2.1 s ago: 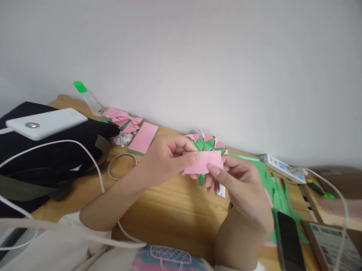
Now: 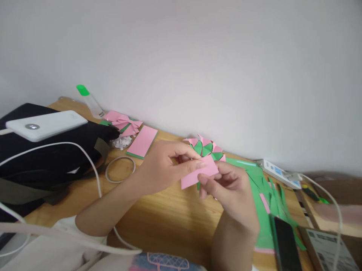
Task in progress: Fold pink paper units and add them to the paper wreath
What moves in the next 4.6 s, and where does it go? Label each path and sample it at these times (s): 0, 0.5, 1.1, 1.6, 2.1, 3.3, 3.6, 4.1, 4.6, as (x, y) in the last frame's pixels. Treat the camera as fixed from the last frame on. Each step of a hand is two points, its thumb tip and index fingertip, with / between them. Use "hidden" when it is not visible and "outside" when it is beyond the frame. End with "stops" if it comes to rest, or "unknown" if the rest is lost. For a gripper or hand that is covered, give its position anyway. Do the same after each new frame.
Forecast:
pink folded paper unit: (200, 172) (208, 169) (205, 173) (201, 177) (207, 169) (215, 172) (213, 162) stops
left hand: (200, 162)/(197, 170) (205, 169)/(196, 173) (204, 165)/(196, 179) (199, 167)/(198, 180) (205, 166)/(208, 171) (211, 182)/(214, 161) (201, 163)/(205, 151) (200, 163)/(216, 148) (208, 166)/(217, 159)
right hand: (198, 174)/(202, 187) (213, 166)/(215, 176) (223, 168)/(213, 164) (206, 170)/(210, 172) (214, 162)/(215, 163) (226, 158)/(224, 182) (221, 160)/(218, 169) (215, 169)/(214, 162) (210, 167)/(212, 162)

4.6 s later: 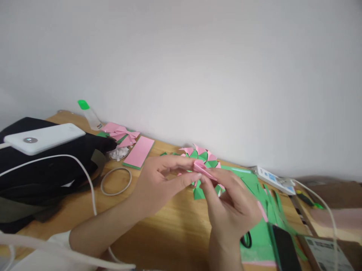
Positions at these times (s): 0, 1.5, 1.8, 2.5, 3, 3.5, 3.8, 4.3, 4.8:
pink folded paper unit: (203, 170) (198, 174) (200, 169) (200, 178) (198, 172) stops
left hand: (200, 175)/(207, 168) (196, 168)/(205, 172) (198, 168)/(202, 175) (197, 177)/(197, 187) (197, 173)/(196, 182) (196, 172)/(195, 182) (198, 171)/(196, 183) (200, 175)/(195, 188) (200, 175)/(194, 186)
right hand: (202, 175)/(203, 170) (197, 177)/(199, 174) (201, 173)/(199, 179) (208, 175)/(204, 191) (205, 170)/(202, 181) (210, 169)/(202, 181) (213, 169)/(210, 164) (202, 174)/(198, 166) (201, 175)/(198, 172)

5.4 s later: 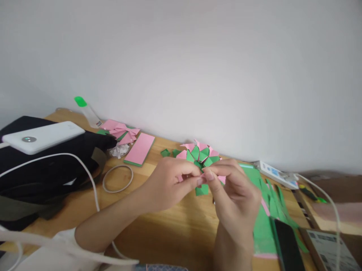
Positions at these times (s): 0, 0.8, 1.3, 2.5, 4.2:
pink folded paper unit: (204, 176) (185, 203) (172, 204) hidden (171, 203)
roll of white tape: (118, 178) (118, 178) (117, 182) (165, 226) outside
left hand: (204, 175)/(195, 190) (186, 209)/(180, 211) (117, 196)/(122, 198) (163, 237)/(167, 213) (165, 267)/(169, 224)
right hand: (206, 171)/(203, 173) (186, 199)/(187, 210) (174, 203)/(175, 203) (177, 204)/(172, 194) (194, 234)/(188, 236)

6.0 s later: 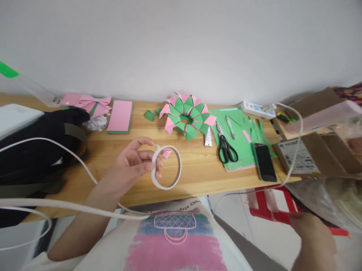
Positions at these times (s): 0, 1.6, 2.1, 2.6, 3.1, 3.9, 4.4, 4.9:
roll of white tape: (166, 167) (168, 156) (174, 165) (177, 164) (173, 161) (162, 136) (150, 137) (146, 138)
black-handled scissors: (225, 144) (225, 144) (225, 144) (225, 144) (224, 143) (241, 144) (206, 159) hidden
left hand: (157, 166)/(154, 148) (159, 157)/(157, 142) (162, 165)/(160, 146) (167, 165)/(162, 147) (163, 162)/(159, 145) (169, 144)/(166, 126) (163, 143)/(172, 123) (161, 142)/(170, 131)

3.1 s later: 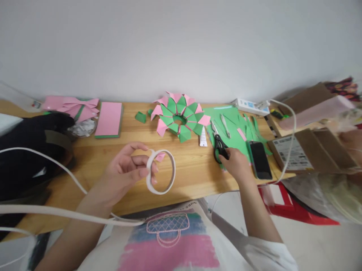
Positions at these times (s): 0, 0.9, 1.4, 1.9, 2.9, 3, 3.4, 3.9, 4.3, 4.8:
roll of white tape: (161, 172) (155, 149) (145, 150) (142, 152) (104, 156) (102, 156) stops
black-handled scissors: (219, 144) (236, 150) (203, 165) hidden (227, 130) (223, 133) (218, 135) stops
left hand: (152, 171)/(148, 152) (158, 151)/(154, 132) (151, 151)/(160, 129) (148, 150)/(158, 138) unknown
right hand: (220, 155)/(223, 154) (261, 178)/(215, 166) (216, 185)/(209, 164) unknown

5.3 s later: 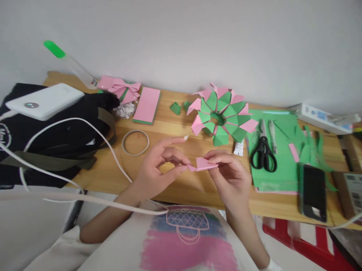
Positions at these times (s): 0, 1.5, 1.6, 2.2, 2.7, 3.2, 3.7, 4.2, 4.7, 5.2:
pink folded paper unit: (203, 165) (187, 157) (186, 157) (184, 163) (182, 167) (184, 170) (184, 168) (182, 167) (182, 167) (180, 166)
small white piece of tape: (186, 138) (175, 134) (176, 134) (174, 137) (187, 147) (189, 151) (189, 156) (183, 148) (182, 150) (174, 146)
left hand: (187, 167)/(184, 141) (181, 153)/(176, 137) (180, 153)/(176, 136) (177, 154)/(176, 140) (177, 166)/(187, 153) (178, 166)/(188, 156) (175, 166)/(186, 166) (178, 162)/(184, 153) (177, 163)/(183, 155) (174, 169)/(175, 148)
right hand: (210, 163)/(209, 164) (196, 164)/(195, 158) (197, 164)/(195, 160) (191, 173)/(188, 176) (190, 170)/(187, 174) (192, 170)/(188, 174) (192, 171)/(188, 175) (191, 172)/(185, 174) (189, 173)/(183, 172) (187, 173)/(182, 171)

